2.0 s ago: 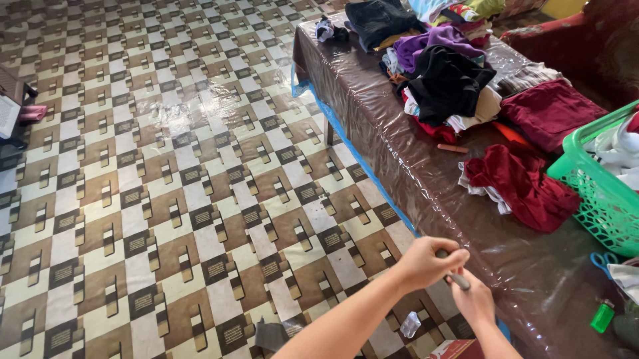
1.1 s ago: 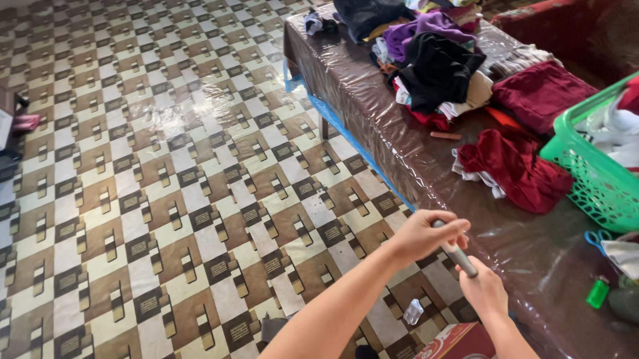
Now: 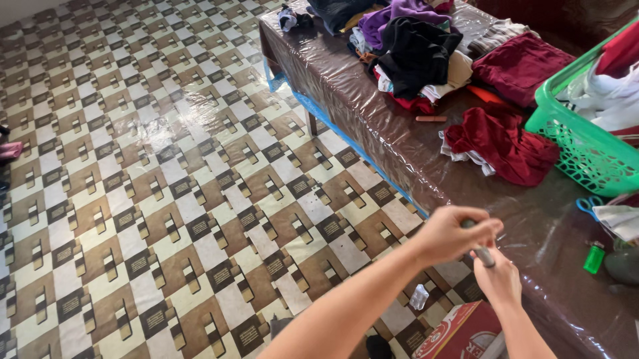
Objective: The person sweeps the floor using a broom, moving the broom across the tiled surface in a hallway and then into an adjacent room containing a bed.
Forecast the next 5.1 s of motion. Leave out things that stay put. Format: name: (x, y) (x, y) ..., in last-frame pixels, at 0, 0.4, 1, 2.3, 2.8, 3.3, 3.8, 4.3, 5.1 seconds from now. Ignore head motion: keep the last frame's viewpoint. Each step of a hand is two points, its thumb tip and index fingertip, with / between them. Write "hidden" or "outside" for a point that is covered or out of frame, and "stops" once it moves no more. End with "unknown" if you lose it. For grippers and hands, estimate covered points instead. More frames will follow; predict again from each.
green broom with gray handle: (485, 257) (456, 239) (472, 256) (413, 214) (375, 179) (385, 172) (379, 201) (367, 209) (288, 226)
left hand: (499, 226)/(492, 244) (481, 199)/(475, 212) (469, 236)/(464, 250) (400, 182)/(401, 198) (378, 148)/(377, 163) (410, 120)/(396, 151) (382, 157)/(385, 175) (390, 163)/(378, 187) (316, 193)/(310, 223)
right hand: (479, 254)/(477, 251) (443, 235)/(450, 236) (468, 253)/(468, 247) (415, 213)/(415, 213) (371, 184)/(373, 181) (357, 175)/(355, 159) (369, 202)/(374, 201) (343, 195)/(343, 173) (278, 230)/(277, 208)

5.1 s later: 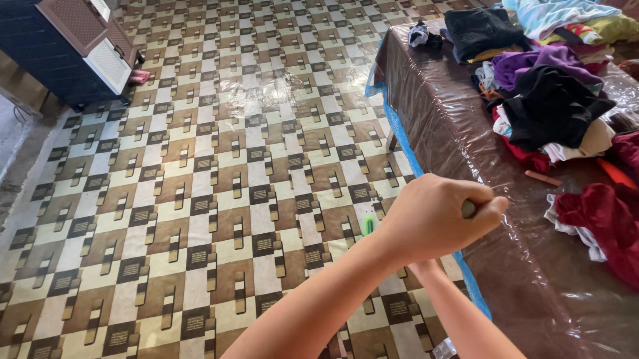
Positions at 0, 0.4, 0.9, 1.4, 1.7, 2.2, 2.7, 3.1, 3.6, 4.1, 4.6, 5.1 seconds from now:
green broom with gray handle: (419, 224) (435, 250) (365, 237) (449, 248) (450, 236) (462, 200) (507, 240) (486, 210) (501, 203) (488, 226) (456, 209) (465, 250)
left hand: (505, 203)/(478, 227) (452, 235)/(432, 256) (432, 167)/(426, 189) (454, 231)/(443, 252) (467, 213)/(464, 227) (557, 141)/(532, 161) (524, 209)/(513, 226) (535, 170)/(529, 184) outside/(604, 202) (538, 209)/(530, 222) (581, 183)/(546, 206) (478, 230)/(470, 241)
right hand: (388, 225)/(392, 205) (422, 256)/(424, 251) (348, 220)/(355, 202) (444, 247)/(447, 249) (438, 238)/(440, 234) (425, 194)/(433, 174) (496, 245)/(495, 237) (456, 201)/(457, 188) (476, 192)/(464, 193) (462, 236)/(465, 223) (421, 209)/(419, 207) (452, 249)/(458, 245)

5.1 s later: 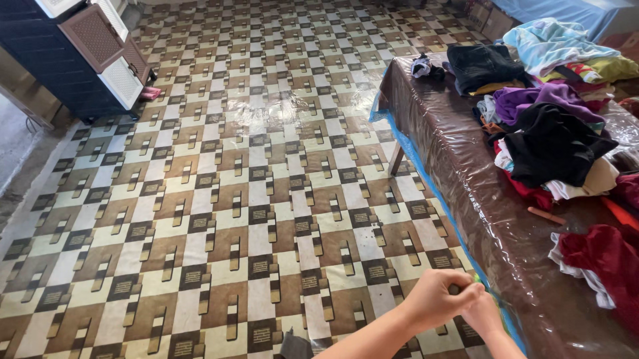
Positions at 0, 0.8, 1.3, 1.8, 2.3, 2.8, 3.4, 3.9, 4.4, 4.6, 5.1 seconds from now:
green broom with gray handle: (467, 297) (409, 242) (466, 288) (460, 207) (476, 215) (466, 228) (479, 196) (474, 233) (476, 203) (490, 216) (470, 219)
left hand: (480, 286)/(472, 296) (475, 247)/(444, 270) (463, 268)/(455, 283) (501, 179)/(488, 198) (501, 167)/(487, 194) (497, 209)/(495, 213) (563, 139)/(535, 166) (498, 198)/(493, 219) (590, 158)/(563, 180) (549, 165)/(523, 195) (486, 187)/(482, 205)
right hand: (454, 291)/(460, 285) (388, 242)/(386, 243) (459, 288)/(458, 283) (413, 212)/(417, 202) (460, 220)/(458, 213) (455, 232)/(452, 228) (440, 187)/(434, 173) (458, 235)/(454, 231) (427, 209)/(428, 192) (459, 213)/(455, 207) (454, 224)/(453, 221)

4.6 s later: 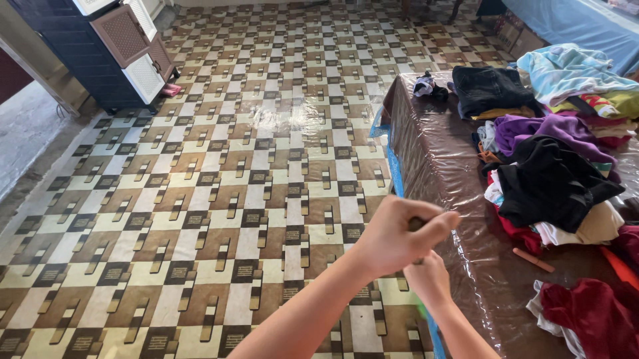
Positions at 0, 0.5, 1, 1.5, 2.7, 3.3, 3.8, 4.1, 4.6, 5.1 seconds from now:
green broom with gray handle: (418, 259) (418, 257) (319, 199) (391, 235) (364, 205) (361, 177) (383, 127) (396, 164) (382, 145) (382, 152)
left hand: (454, 217)/(430, 246) (420, 228)/(416, 246) (393, 161)/(384, 182) (389, 190)/(385, 209) (350, 170)/(345, 186) (366, 137)/(360, 153) (400, 82)/(387, 106) (384, 132)/(383, 145) (398, 91)/(393, 108) (392, 107)/(379, 130)
right hand: (403, 249)/(403, 241) (412, 258)/(413, 254) (331, 204)/(333, 194) (397, 240)/(404, 247) (370, 212)/(376, 215) (356, 187)/(359, 193) (367, 147)/(371, 141) (400, 176)/(398, 179) (369, 160)/(376, 153) (374, 166)/(376, 169)

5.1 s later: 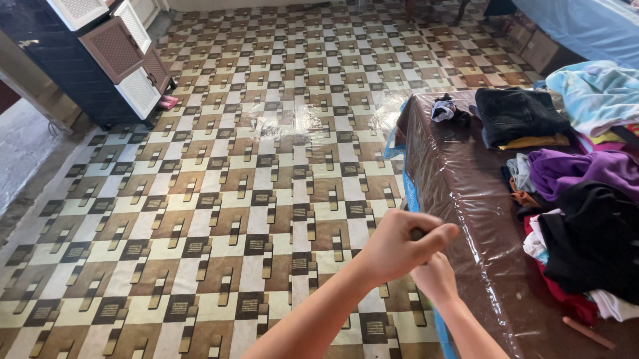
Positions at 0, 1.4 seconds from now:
green broom with gray handle: (424, 254) (411, 278)
left hand: (453, 231)/(432, 255) (414, 266)/(409, 288)
right hand: (407, 251)/(409, 251) (415, 274)/(418, 276)

